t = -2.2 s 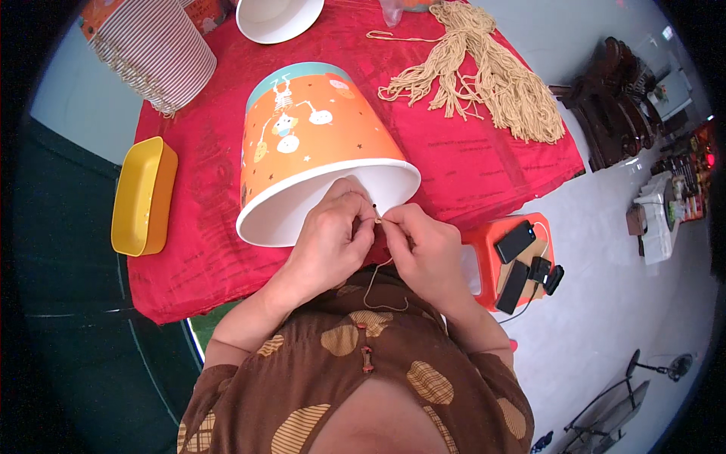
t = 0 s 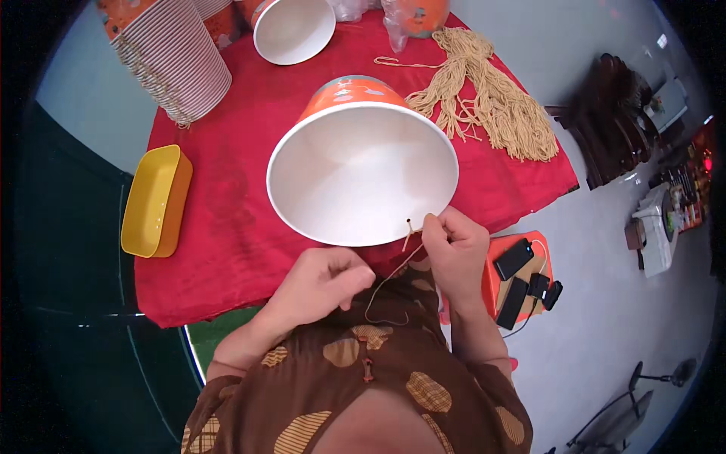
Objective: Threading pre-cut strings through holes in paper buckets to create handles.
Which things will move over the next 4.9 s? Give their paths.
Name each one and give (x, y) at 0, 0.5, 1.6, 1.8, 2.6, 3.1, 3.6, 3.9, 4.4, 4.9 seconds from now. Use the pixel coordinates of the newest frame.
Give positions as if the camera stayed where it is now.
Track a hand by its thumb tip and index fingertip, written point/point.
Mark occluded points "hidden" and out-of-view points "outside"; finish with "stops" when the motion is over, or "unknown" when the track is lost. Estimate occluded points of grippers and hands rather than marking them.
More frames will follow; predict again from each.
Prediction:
orange Halloween paper bucket: (362, 162) (341, 157) (327, 166) (316, 142) (367, 157) (369, 162) (368, 164) (362, 162) (318, 186) (288, 138)
tan piece of string: (386, 279) (387, 278) (377, 285) (389, 276) (381, 284) (378, 292) (379, 289) (384, 283) (406, 284) (406, 183)
left hand: (375, 281)/(368, 290) (320, 210)/(341, 214) (318, 236)/(326, 225) (322, 215)/(338, 214) (319, 200)/(333, 208) (364, 245)/(371, 253) (359, 246)/(360, 261) (362, 248)/(366, 262) (277, 256)/(239, 187) (216, 145)/(224, 148)
right hand: (422, 219)/(430, 240) (413, 219)/(411, 235) (389, 191)/(389, 186) (389, 194)/(390, 199) (399, 223)/(392, 252) (383, 240)/(374, 257) (379, 247)/(372, 248) (403, 227)/(394, 231) (412, 224)/(417, 217) (419, 237)/(422, 232)

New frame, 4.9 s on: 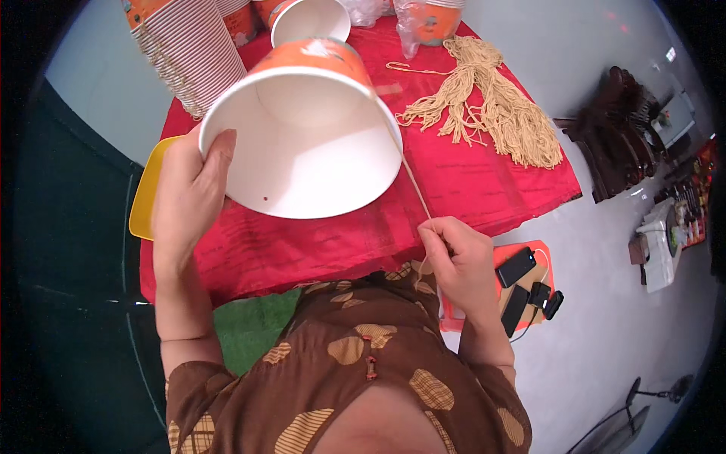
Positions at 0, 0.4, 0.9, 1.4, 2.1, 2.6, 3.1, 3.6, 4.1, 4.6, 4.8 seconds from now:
orange Halloween paper bucket: (304, 131) (328, 129) (346, 113) (346, 113) (346, 113) (346, 113) (343, 110) (341, 110) (343, 110) (376, 135) (375, 152)
tan piece of string: (413, 182) (377, 204) (432, 157) (421, 158) (402, 147) (411, 125) (408, 107) (401, 107) (387, 112) (398, 137) (368, 171)
left hand: (235, 133)/(242, 138) (280, 175)/(305, 186) (265, 160)/(288, 153) (380, 242)/(373, 233) (363, 232)/(358, 234) (317, 147)/(317, 120) (327, 155)/(325, 144) (328, 159)/(325, 149) (334, 184)/(332, 169) (362, 227)/(365, 207) (366, 253)/(366, 230)
right hand: (423, 235)/(426, 230) (419, 269)/(419, 270) (495, 214)/(460, 234) (459, 205)/(429, 217) (372, 240)/(371, 228) (389, 201)/(390, 210) (374, 183)/(380, 187) (371, 181)/(379, 186) (368, 182)/(373, 189) (404, 206)/(396, 226) (405, 215)/(399, 240)

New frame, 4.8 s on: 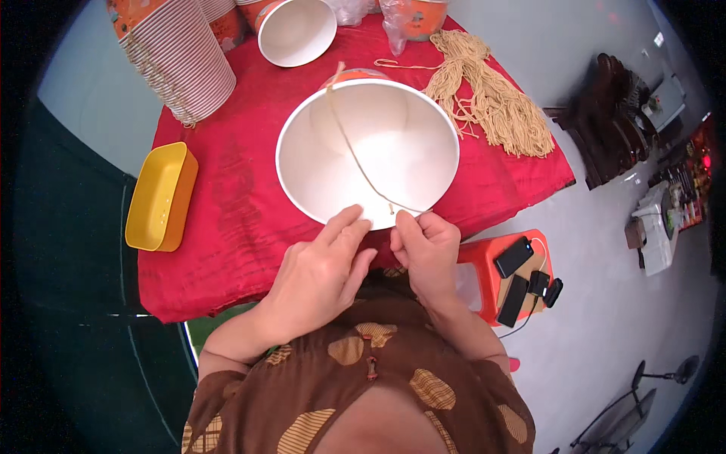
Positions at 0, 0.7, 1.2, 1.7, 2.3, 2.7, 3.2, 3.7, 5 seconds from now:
orange Halloween paper bucket: (368, 150) (356, 165) (350, 168) (349, 169) (354, 168) stops
tan piece of string: (362, 169) (360, 211) (350, 223) (348, 224) (354, 221) (367, 212) (372, 219) (373, 239) (318, 300)
left hand: (364, 251)/(363, 227) (381, 240)/(386, 228) (380, 240)/(380, 238) (381, 239)/(380, 232) (384, 239)/(378, 240) (385, 232)/(378, 241) (393, 225)/(389, 234) (388, 222)/(385, 239) (388, 239)/(386, 237)
right hand: (400, 211)/(396, 236) (394, 243)/(388, 267) (403, 245)/(395, 248) (452, 277)/(451, 279) (406, 234)/(411, 247) (411, 231)/(411, 248) (400, 245)/(404, 242) (427, 255)/(425, 256) (404, 243)/(412, 226)

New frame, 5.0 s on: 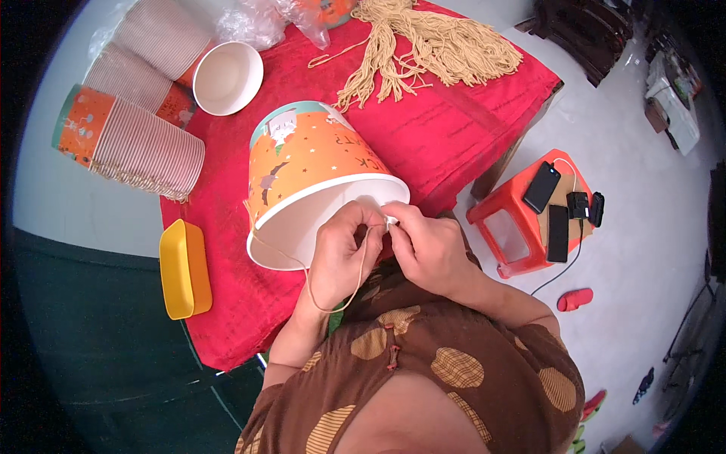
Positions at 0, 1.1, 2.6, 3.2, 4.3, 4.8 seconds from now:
tan piece of string: (329, 311) (327, 305) (344, 291) (349, 291) (344, 298) (338, 295)
left hand: (379, 229)/(377, 227) (374, 220)/(369, 227) (369, 225)/(374, 214) (370, 231)/(371, 222) (369, 231)/(367, 227) (365, 227)/(361, 228)
right hand: (393, 227)/(390, 208) (386, 232)/(392, 225) (393, 217)/(387, 205) (391, 222)/(377, 203) (388, 228)/(388, 219) (392, 240)/(396, 235)

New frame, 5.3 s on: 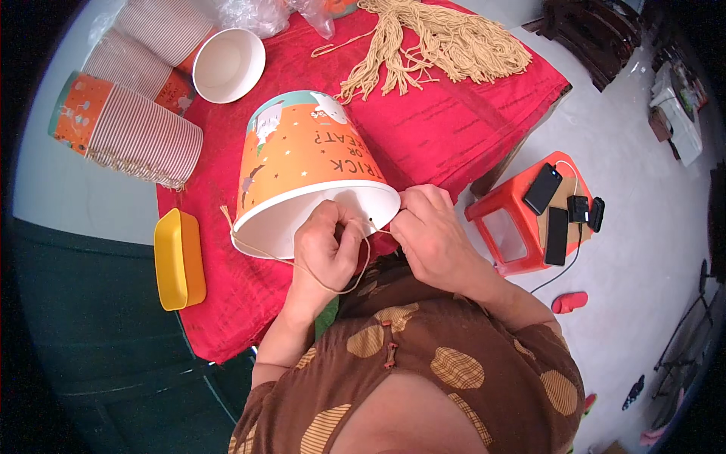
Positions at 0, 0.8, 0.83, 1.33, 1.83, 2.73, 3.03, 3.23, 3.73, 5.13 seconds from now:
orange Halloween paper bucket: (309, 173) (306, 173) (306, 172) (312, 169) (313, 169) (314, 169) (316, 169) (317, 168) stops
tan piece of string: (329, 288) (336, 287) (336, 285) (341, 275) (341, 276) (352, 265) (372, 262) (370, 228) (360, 224) (353, 231)
left hand: (352, 221)/(348, 226) (380, 225)/(379, 232) (378, 221)/(378, 228) (379, 212)/(379, 225) (377, 209)/(382, 222) (376, 203)/(382, 218) (377, 201)/(385, 217) (378, 200)/(385, 215) (378, 200)/(385, 215) (379, 216)/(381, 221)
right hand: (404, 237)/(402, 227) (402, 217)/(401, 204) (403, 217)/(402, 204) (414, 208)/(410, 198) (391, 219)/(385, 203) (398, 248)/(396, 239) (396, 266)/(414, 262) (412, 225)/(432, 237) (412, 220)/(415, 207) (404, 223)/(409, 219)

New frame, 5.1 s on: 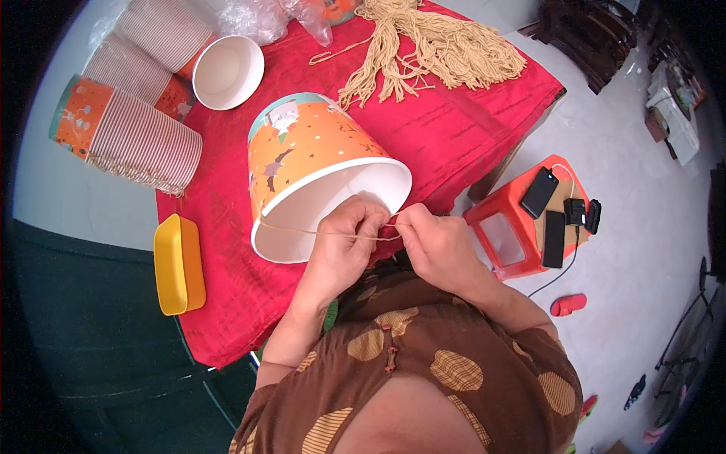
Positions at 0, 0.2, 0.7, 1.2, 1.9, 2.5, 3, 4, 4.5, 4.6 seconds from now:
tan piece of string: (352, 236) (348, 242) (348, 242) (344, 242) (342, 236) (339, 249) stops
left hand: (377, 222)/(379, 226) (383, 230)/(382, 226) (380, 221)/(379, 224) (377, 226)/(376, 228) (365, 213)/(371, 211) (369, 231)/(370, 222) (369, 231)/(368, 227) (366, 232)/(367, 227) (375, 241)/(373, 233) (372, 237)/(370, 231)
right hand: (401, 228)/(407, 224) (391, 224)/(402, 223) (407, 221)/(412, 201) (394, 230)/(394, 216) (378, 229)/(388, 222) (378, 225)/(390, 223) (381, 223)/(388, 224) stops

